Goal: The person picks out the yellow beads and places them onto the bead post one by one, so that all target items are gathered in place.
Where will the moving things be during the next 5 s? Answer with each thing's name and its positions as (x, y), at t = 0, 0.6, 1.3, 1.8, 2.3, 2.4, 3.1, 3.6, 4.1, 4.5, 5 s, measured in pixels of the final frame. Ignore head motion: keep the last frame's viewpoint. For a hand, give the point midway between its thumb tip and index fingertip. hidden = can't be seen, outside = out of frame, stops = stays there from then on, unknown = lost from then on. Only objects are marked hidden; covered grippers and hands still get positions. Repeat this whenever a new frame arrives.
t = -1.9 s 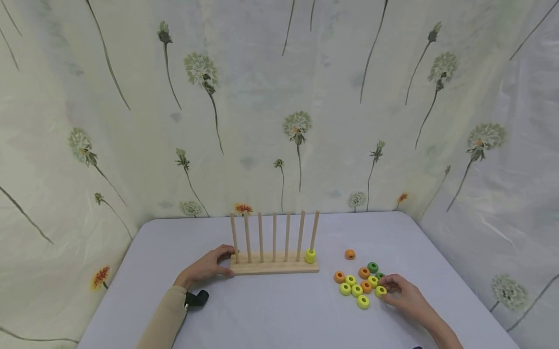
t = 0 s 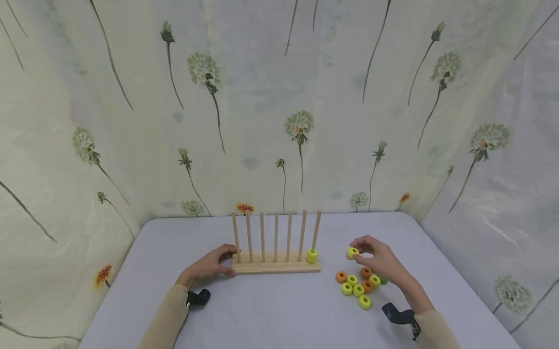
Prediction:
yellow bead: (353, 253) (340, 223) (332, 207) (326, 204) (322, 205) (321, 206) (319, 209) (319, 210) (312, 250) stops
right hand: (360, 248) (347, 221) (340, 206) (333, 203) (329, 204) (328, 204) (327, 208) stops

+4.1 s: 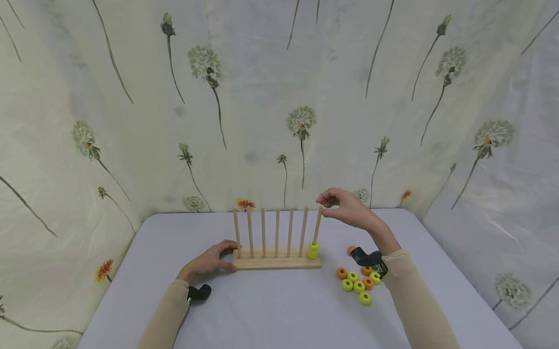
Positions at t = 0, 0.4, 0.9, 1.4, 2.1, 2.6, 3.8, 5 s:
right hand: (327, 206) (328, 206) (328, 206) (338, 207) (356, 225) (368, 243) (386, 273) (384, 272)

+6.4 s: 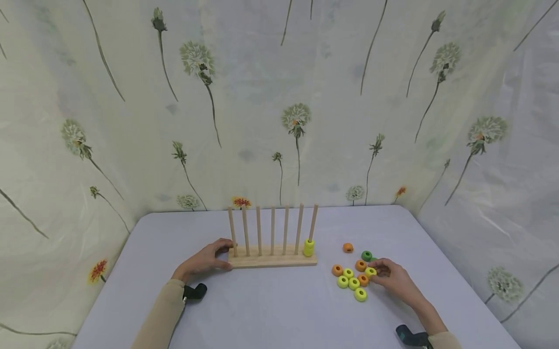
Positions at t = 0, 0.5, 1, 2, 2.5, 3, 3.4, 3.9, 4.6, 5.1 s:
yellow bead: (370, 272) (368, 273) (369, 273) (369, 273) (368, 268) (357, 260) (346, 252) (335, 239) (331, 220) (327, 204)
right hand: (376, 268) (377, 266) (376, 267) (375, 269) (373, 263) (363, 256) (353, 248) (342, 237) (338, 217) (334, 203)

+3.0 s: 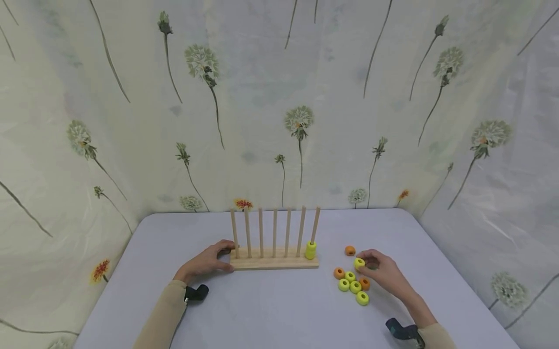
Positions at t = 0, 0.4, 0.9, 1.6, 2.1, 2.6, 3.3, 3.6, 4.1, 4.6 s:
yellow bead: (359, 263) (348, 254) (337, 242) (334, 222) (330, 207) (324, 203) (320, 203) (318, 205) (317, 210) (312, 241)
right hand: (365, 259) (355, 251) (344, 240) (341, 220) (336, 205) (332, 202) (329, 202) stops

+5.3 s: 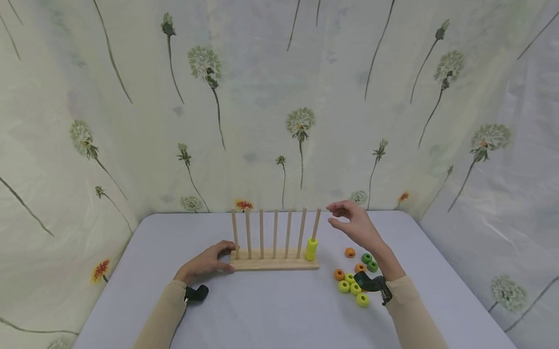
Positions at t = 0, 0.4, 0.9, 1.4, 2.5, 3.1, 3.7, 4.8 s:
right hand: (337, 213) (345, 227) (351, 248) (360, 264) (369, 285) (369, 290) stops

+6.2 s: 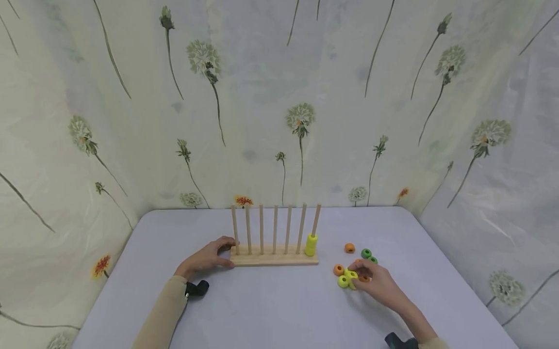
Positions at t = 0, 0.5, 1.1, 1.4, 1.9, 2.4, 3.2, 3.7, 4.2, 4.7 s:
yellow bead: (352, 275) (345, 262) (340, 244) (339, 237) (338, 218) (333, 205) (324, 199) (321, 200) (320, 203) (313, 233)
right hand: (358, 270) (353, 258) (348, 241) (346, 234) (346, 216) (341, 203) (332, 197) (329, 199) stops

